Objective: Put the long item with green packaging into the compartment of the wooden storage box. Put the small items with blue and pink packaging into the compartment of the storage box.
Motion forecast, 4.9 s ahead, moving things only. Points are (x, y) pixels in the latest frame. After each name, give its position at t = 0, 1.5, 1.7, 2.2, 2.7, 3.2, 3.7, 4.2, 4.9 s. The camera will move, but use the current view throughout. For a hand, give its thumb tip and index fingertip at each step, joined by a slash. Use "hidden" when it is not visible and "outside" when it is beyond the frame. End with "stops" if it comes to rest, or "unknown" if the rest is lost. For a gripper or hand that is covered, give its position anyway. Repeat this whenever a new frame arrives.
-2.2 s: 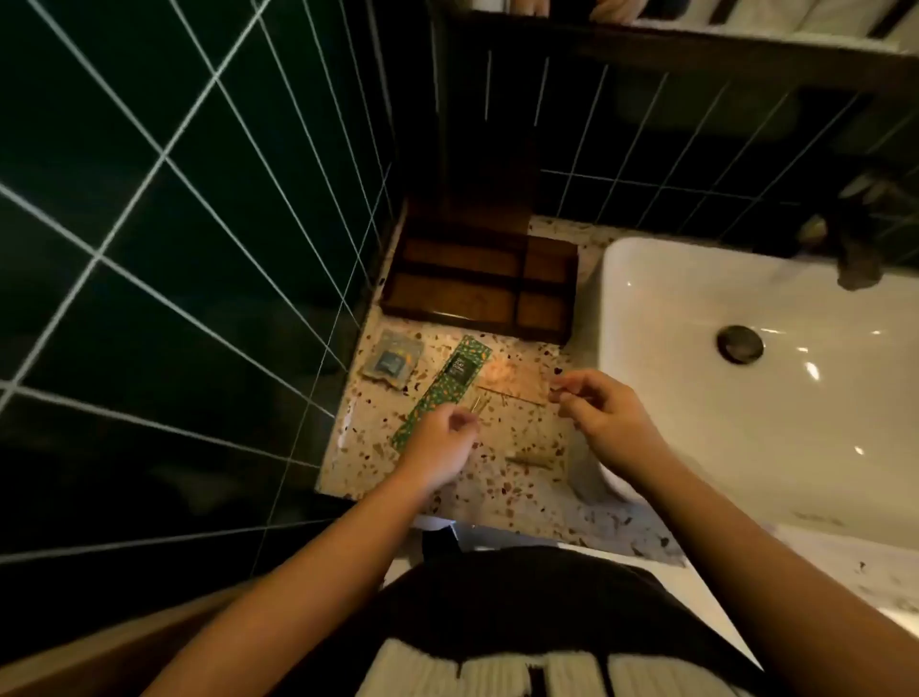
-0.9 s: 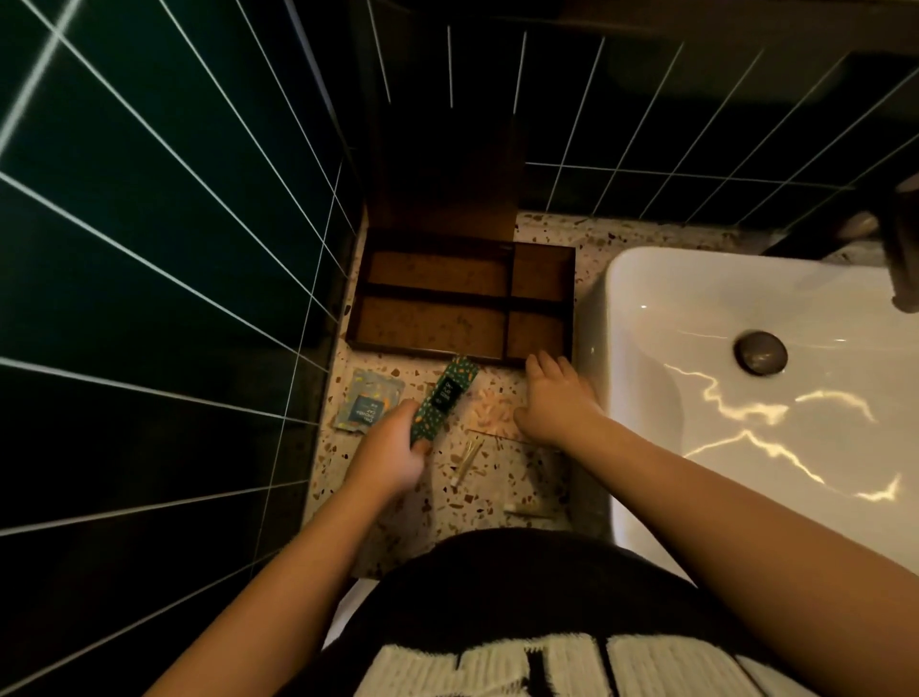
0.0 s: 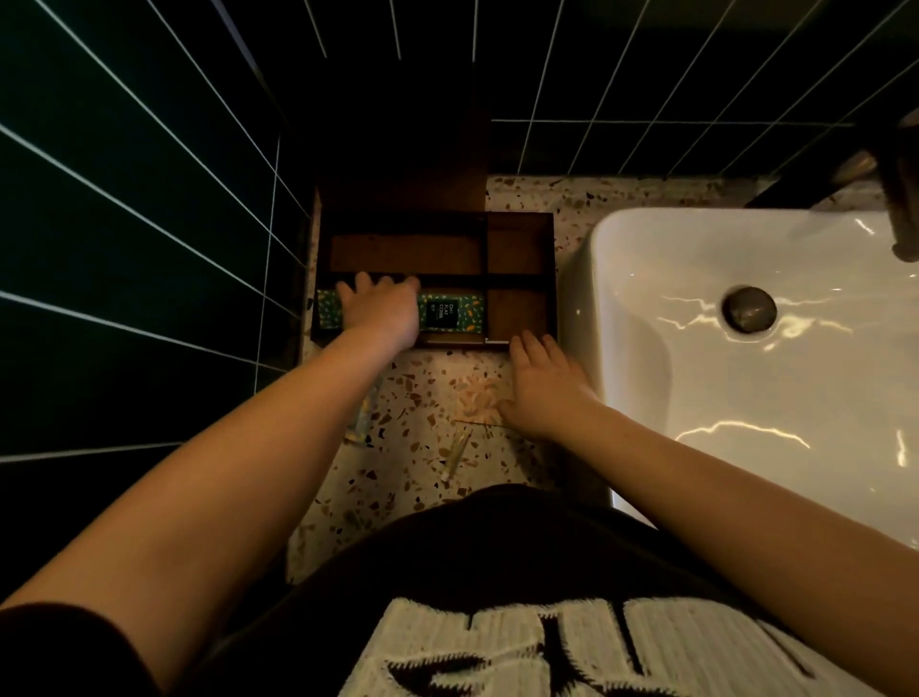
small blue sachet: (362, 420) (362, 420) (355, 394) (365, 397) (354, 344) (356, 299) (360, 297) (355, 296) (349, 298)
small pink sachet: (478, 401) (478, 401) (478, 401) (479, 404) (461, 323) (407, 300) (396, 311) (403, 316) (410, 322)
left hand: (403, 320)/(414, 285) (372, 391)/(355, 358) (367, 408)/(337, 370) (375, 405)/(345, 363) (350, 336)/(330, 300) (343, 289)/(333, 255) (345, 293)/(343, 270) (376, 326)/(376, 310) (380, 337)/(375, 319)
right hand: (494, 395)/(515, 329) (477, 415)/(468, 379) (483, 441)/(470, 384) (494, 417)/(490, 380) (474, 322)/(473, 318) (428, 295)/(411, 284) (425, 304)/(406, 283) (433, 341)/(420, 323) (447, 346)/(429, 322)

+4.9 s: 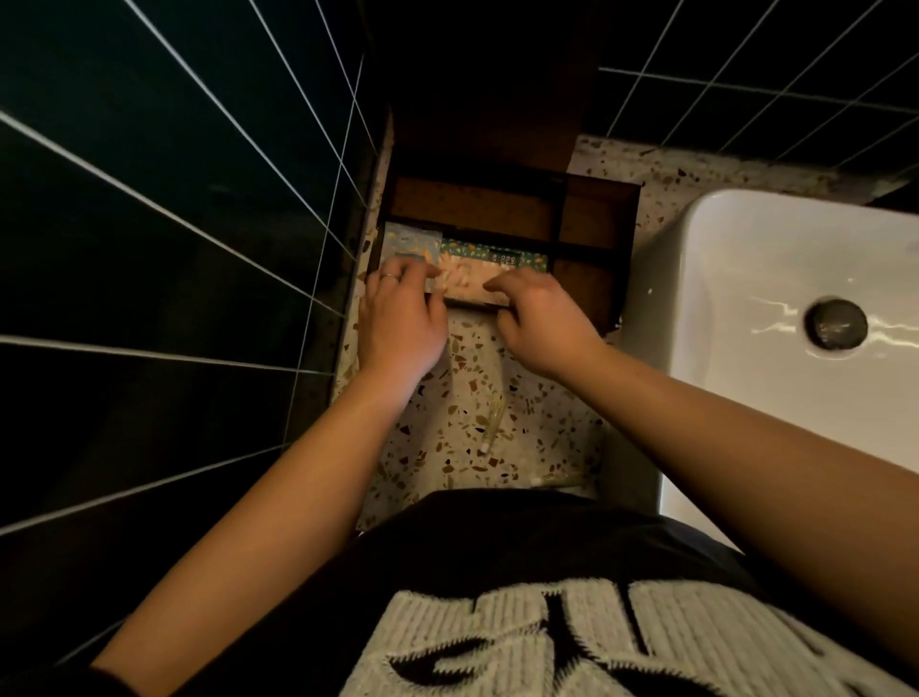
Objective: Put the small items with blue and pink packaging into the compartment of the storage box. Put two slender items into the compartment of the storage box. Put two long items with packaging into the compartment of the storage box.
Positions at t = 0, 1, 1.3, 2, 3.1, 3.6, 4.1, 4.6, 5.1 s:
slender clear-wrapped stick packet: (492, 425) (485, 455) (487, 427) (508, 278) (517, 277) stops
slender clear-wrapped stick packet: (560, 481) (553, 422) (551, 403) (541, 275) (534, 280) stops
left hand: (437, 292)/(433, 272) (488, 465)/(488, 442) (490, 430)/(485, 402) (507, 262)/(509, 261) (506, 270)/(509, 263) (630, 387)/(634, 381) outside outside outside
right hand: (505, 311)/(488, 284) (554, 484)/(545, 467) (550, 419)/(547, 401) (561, 237)/(567, 241) (566, 256)/(566, 243) (715, 427)/(701, 423) outside outside outside

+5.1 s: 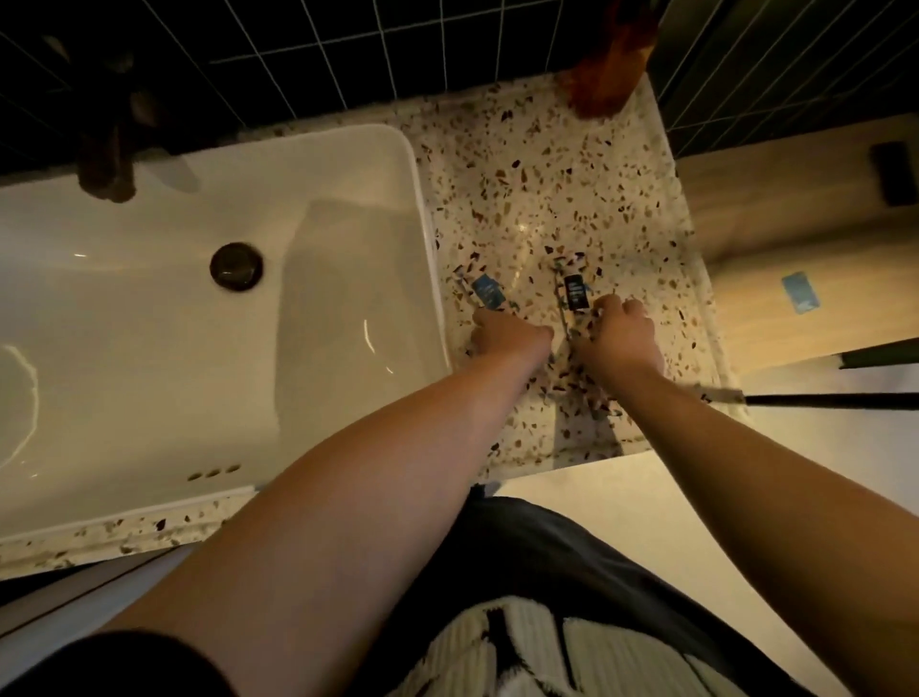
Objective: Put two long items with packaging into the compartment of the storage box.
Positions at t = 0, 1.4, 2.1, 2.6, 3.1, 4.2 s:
long patterned packet with blue label: (497, 308) (263, 331) outside outside outside outside
long patterned toothbrush packet with black label: (583, 325) (366, 309) outside outside outside outside
left hand: (553, 326)/(479, 312) (257, 318)/(268, 319) outside outside outside outside
right hand: (578, 336)/(601, 310) (352, 308)/(369, 304) outside outside outside outside

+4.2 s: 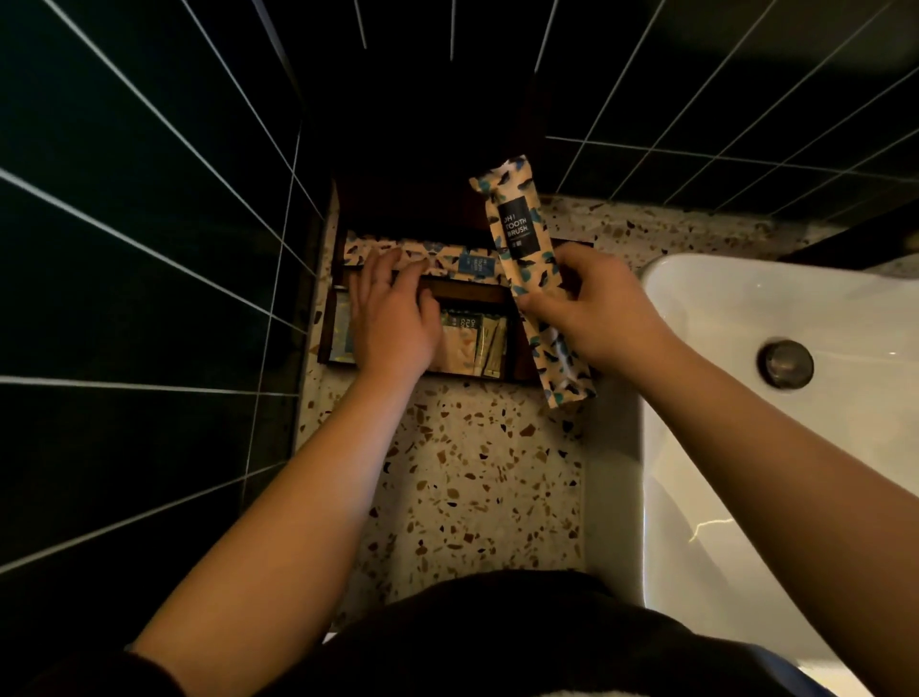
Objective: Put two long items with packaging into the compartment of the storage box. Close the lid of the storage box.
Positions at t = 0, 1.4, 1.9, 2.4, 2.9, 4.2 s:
long patterned toothbrush packet with black label: (534, 282) (408, 268) (427, 273) (427, 273) (427, 273) hidden
dark wooden box lid: (438, 161) (438, 161) (438, 161) (438, 161) (455, 162) (424, 308)
left hand: (422, 290)/(420, 262) (391, 327)/(361, 314) (399, 315)/(358, 289) (378, 189)/(317, 151) (364, 154)/(318, 133) (377, 336)/(328, 298)
right hand: (518, 295)/(527, 272) (425, 272)/(413, 240) (496, 254)/(494, 229) (527, 219)/(558, 139) (521, 222)/(545, 163) (516, 345)/(514, 347)

